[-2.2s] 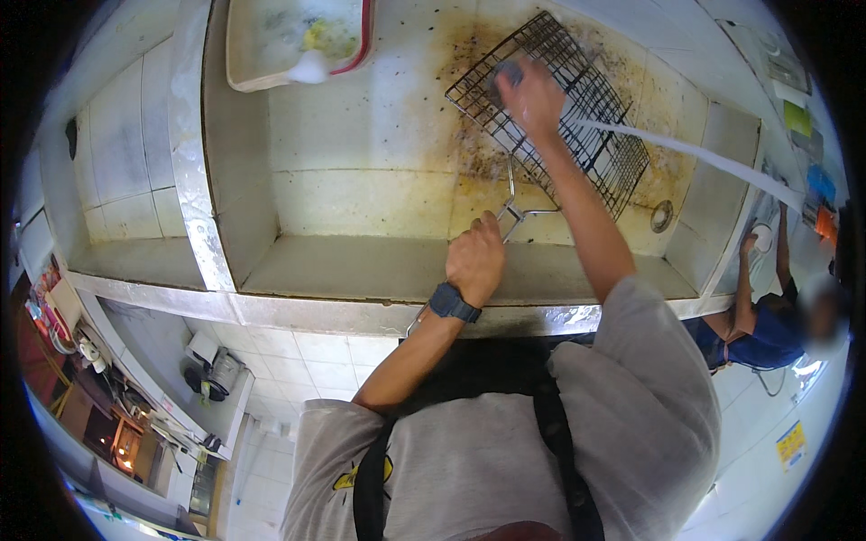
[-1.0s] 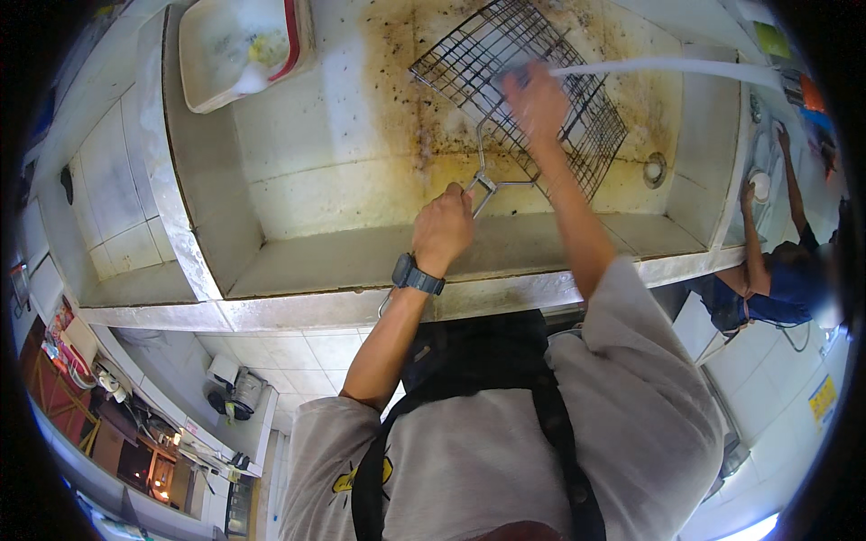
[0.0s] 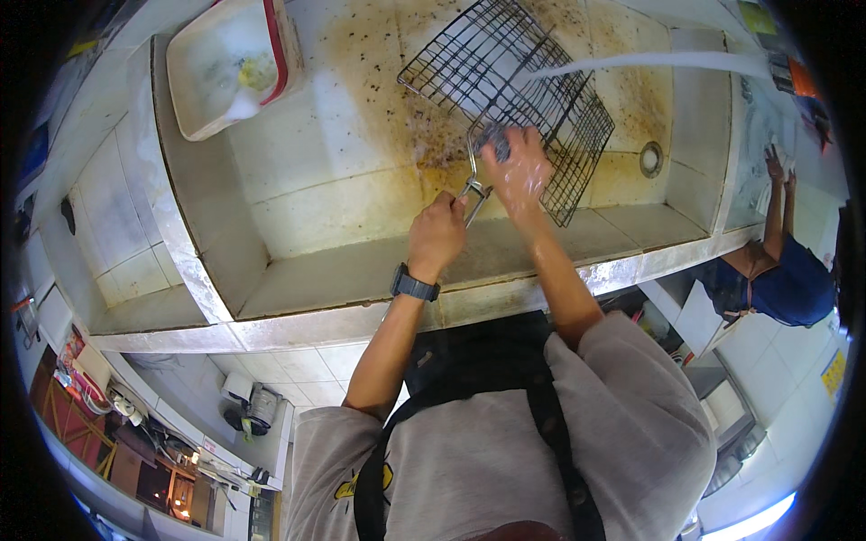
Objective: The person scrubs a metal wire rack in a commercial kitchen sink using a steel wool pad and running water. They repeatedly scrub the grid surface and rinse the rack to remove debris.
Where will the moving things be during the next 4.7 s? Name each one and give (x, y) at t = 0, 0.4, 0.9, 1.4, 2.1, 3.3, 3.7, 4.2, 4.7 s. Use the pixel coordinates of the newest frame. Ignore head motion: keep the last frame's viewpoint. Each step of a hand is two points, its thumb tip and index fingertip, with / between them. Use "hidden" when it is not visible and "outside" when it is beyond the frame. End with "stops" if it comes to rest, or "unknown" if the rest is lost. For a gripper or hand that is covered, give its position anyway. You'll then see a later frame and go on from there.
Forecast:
steel wool pad: (492, 141) (519, 110) (504, 139) (524, 129) (568, 92) (563, 56) (540, 50) (544, 19) (554, 42)
right hand: (487, 142)/(506, 128) (512, 106)/(533, 100) (506, 126)/(528, 116) (525, 121)/(545, 112) (559, 91)/(579, 91) (552, 53)/(572, 55) (526, 48)/(547, 47) (526, 21)/(546, 21) (544, 39)/(564, 40)

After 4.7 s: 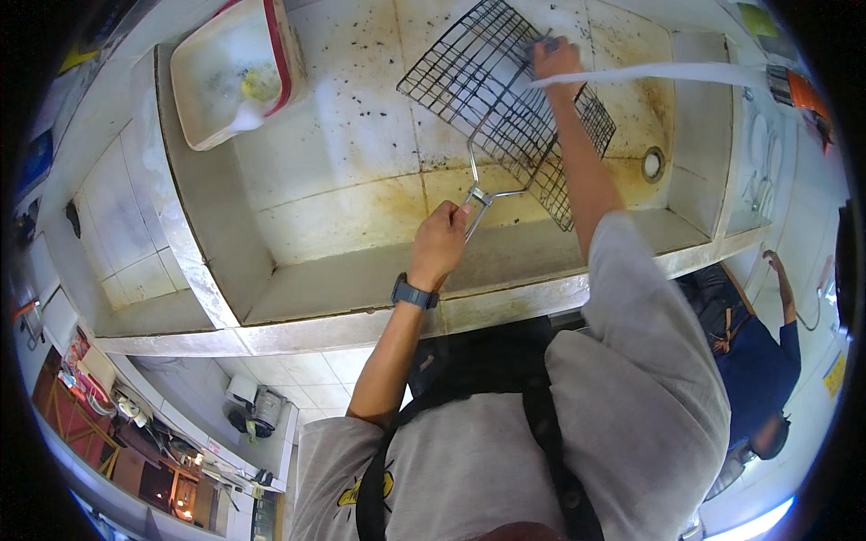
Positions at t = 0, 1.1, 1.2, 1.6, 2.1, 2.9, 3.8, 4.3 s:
wire grill basket with wooden handle: (510, 103) (460, 107) (457, 113) (461, 106) (465, 111) (474, 115) (471, 109) (469, 108)
steel wool pad: (545, 47) (505, 48) (493, 52) (501, 55) (520, 47) (584, 89) (524, 106) (517, 88)
left hand: (464, 207)/(456, 219) (469, 236)/(437, 239) (478, 235)/(442, 230) (464, 230)/(446, 218) (465, 235)/(447, 221) (474, 237)/(455, 225) stops
right hand: (535, 45)/(556, 45) (495, 50)/(509, 36) (486, 54)/(501, 37) (491, 71)/(508, 54) (507, 54)/(525, 50) (574, 86)/(591, 86) (514, 107)/(530, 95) (507, 88)/(524, 74)

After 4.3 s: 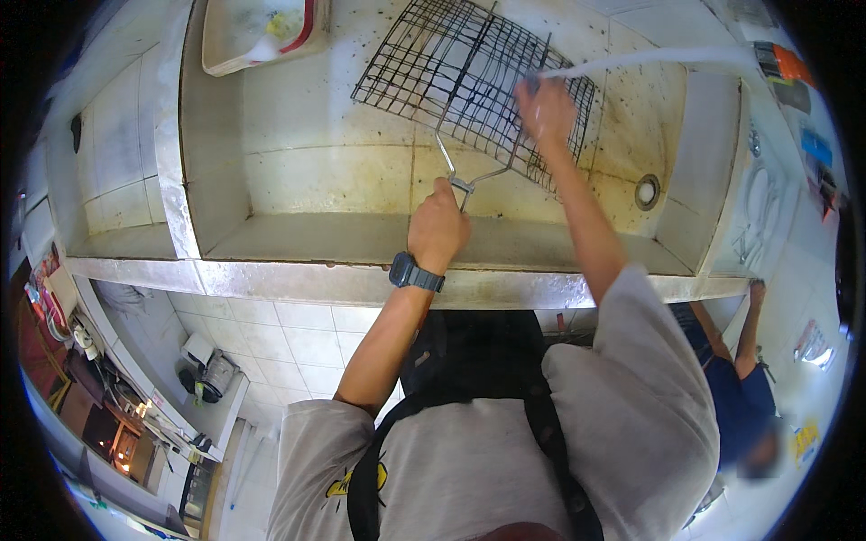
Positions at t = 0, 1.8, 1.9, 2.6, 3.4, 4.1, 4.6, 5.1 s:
steel wool pad: (530, 85) (432, 107) (436, 86) (433, 39) outside (403, 98) (408, 113) (420, 85)
left hand: (458, 213)/(444, 195) (459, 207)/(448, 195) (459, 207)/(449, 196) (464, 207)/(456, 194) (467, 208)/(459, 196) stops
right hand: (520, 82)/(541, 74) (422, 96)/(435, 82) (427, 79)/(440, 65) (426, 50)/(442, 40) (436, 6)/outside (395, 81)/(410, 66) (400, 99)/(413, 83) (413, 82)/(427, 66)

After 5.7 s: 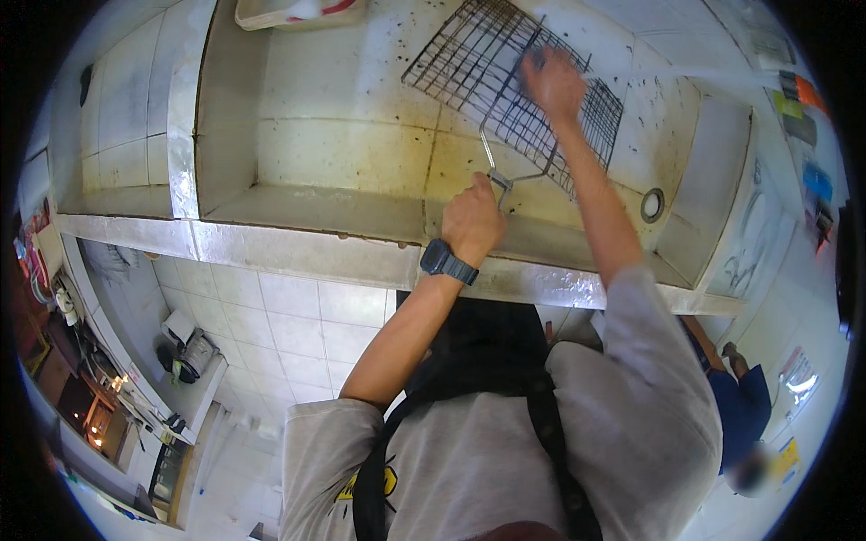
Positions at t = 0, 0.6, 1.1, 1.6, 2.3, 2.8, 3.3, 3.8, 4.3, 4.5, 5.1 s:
wire grill basket with wooden handle: (517, 91) (519, 91) (514, 95) (513, 94) (515, 98) (515, 90) (504, 84) (521, 94) (522, 97) (537, 97) (547, 84)
steel wool pad: (533, 61) (557, 35) (531, 38) (530, 31) (467, 112) (456, 102) (436, 104) (510, 130) (526, 140) (595, 78) (675, 168)
left hand: (494, 211)/(478, 191) (494, 210)/(478, 190) (489, 211)/(474, 192) (490, 211)/(474, 192) (483, 212)/(471, 194) (488, 207)/(476, 191) (483, 203)/(469, 189) (490, 206)/(474, 191) (486, 209)/(471, 190) (491, 209)/(477, 189) (484, 181)/(473, 164)
right hand: (527, 57)/(543, 56) (545, 36)/(562, 36) (518, 47)/(535, 47) (520, 39)/(537, 39) (462, 96)/(479, 88) (454, 86)/(468, 75) (434, 91)/(447, 80) (513, 103)/(529, 103) (534, 110)/(548, 109) (582, 69)/(595, 75) (698, 161)/(700, 167)

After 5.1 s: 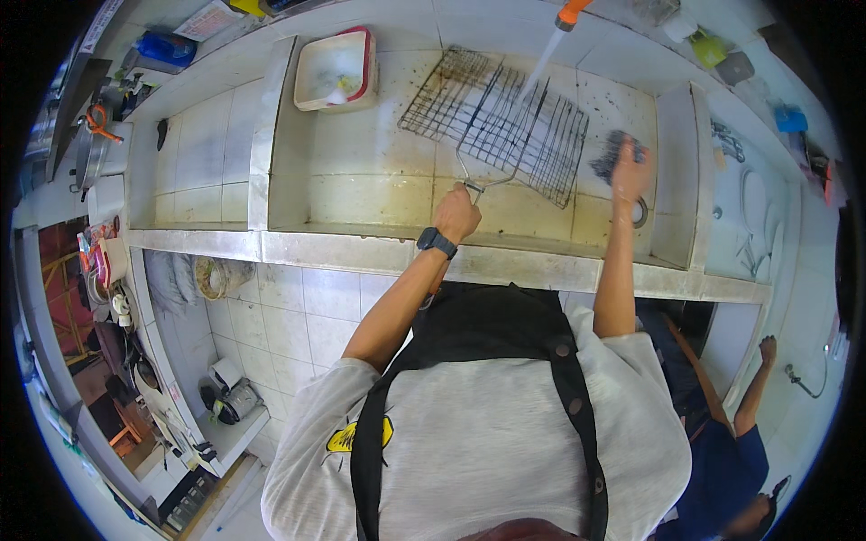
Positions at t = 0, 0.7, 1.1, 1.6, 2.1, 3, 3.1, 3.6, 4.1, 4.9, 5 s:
wire grill basket with wooden handle: (498, 124) (514, 147) (578, 140) (527, 148) (508, 147) stops
steel wool pad: (616, 154) (671, 170) (707, 181) (552, 138) (496, 151) (524, 115) (526, 98) (529, 88) (514, 86) (442, 148) (488, 81)
left hand: (468, 204)/(459, 193) (469, 218)/(464, 210) (531, 210)/(540, 214) (500, 217)/(504, 223) (492, 223)/(478, 216) (492, 237)/(484, 227) (491, 237)/(484, 228) (494, 240)/(484, 227) (492, 234)/(485, 226) stops
right hand: (625, 137)/(641, 146) (694, 160)/(697, 169) (732, 178)/(724, 168) (543, 131)/(558, 129) (488, 153)/(501, 143) (516, 115)/(530, 109) (518, 107)/(533, 103) (521, 92)/(535, 87) (502, 96)/(515, 90) (443, 144)/(447, 131) (479, 84)/(489, 78)

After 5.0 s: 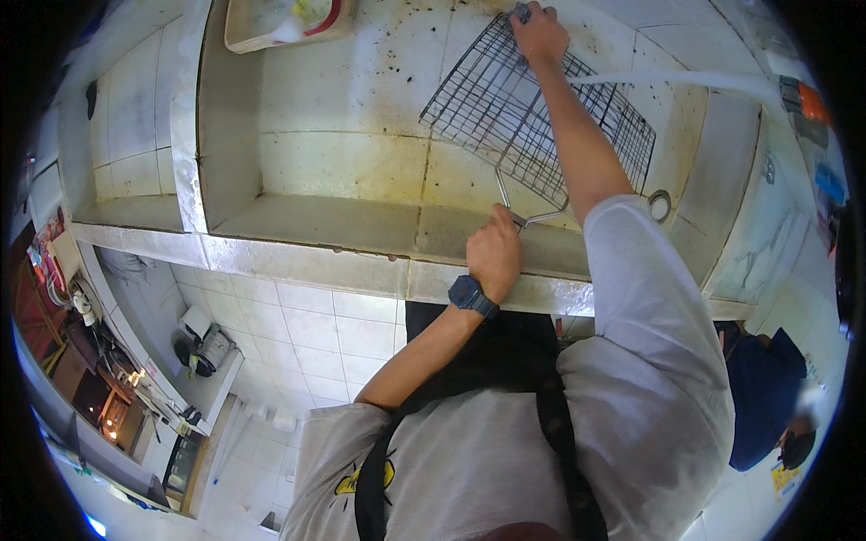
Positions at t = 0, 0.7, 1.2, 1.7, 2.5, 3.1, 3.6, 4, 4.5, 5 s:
wire grill basket with wooden handle: (541, 120) (538, 126) (465, 102) (466, 100) (471, 97) (475, 99) (472, 98) (467, 97) stops
steel wool pad: (520, 15) (533, 103) (531, 106) (523, 158) (551, 49) (571, 38) (555, 52) (503, 86) (487, 98) (473, 106)
left hand: (505, 224)/(500, 219) (513, 231)/(496, 219) (466, 220)/(444, 210) (467, 225)/(445, 210) (471, 230)/(454, 216) (468, 224)/(455, 214) (471, 218)/(455, 207) (472, 222)/(453, 210) (479, 222)/(459, 210) (483, 228)/(462, 215)
right hand: (506, 16)/(521, 11) (526, 107)/(545, 93) (526, 110)/(548, 96) (515, 165)/(527, 143) (543, 55)/(559, 45) (559, 43)/(577, 39) (542, 65)/(558, 58) (499, 92)/(511, 72) (483, 95)/(495, 76) (472, 101)/(480, 82)

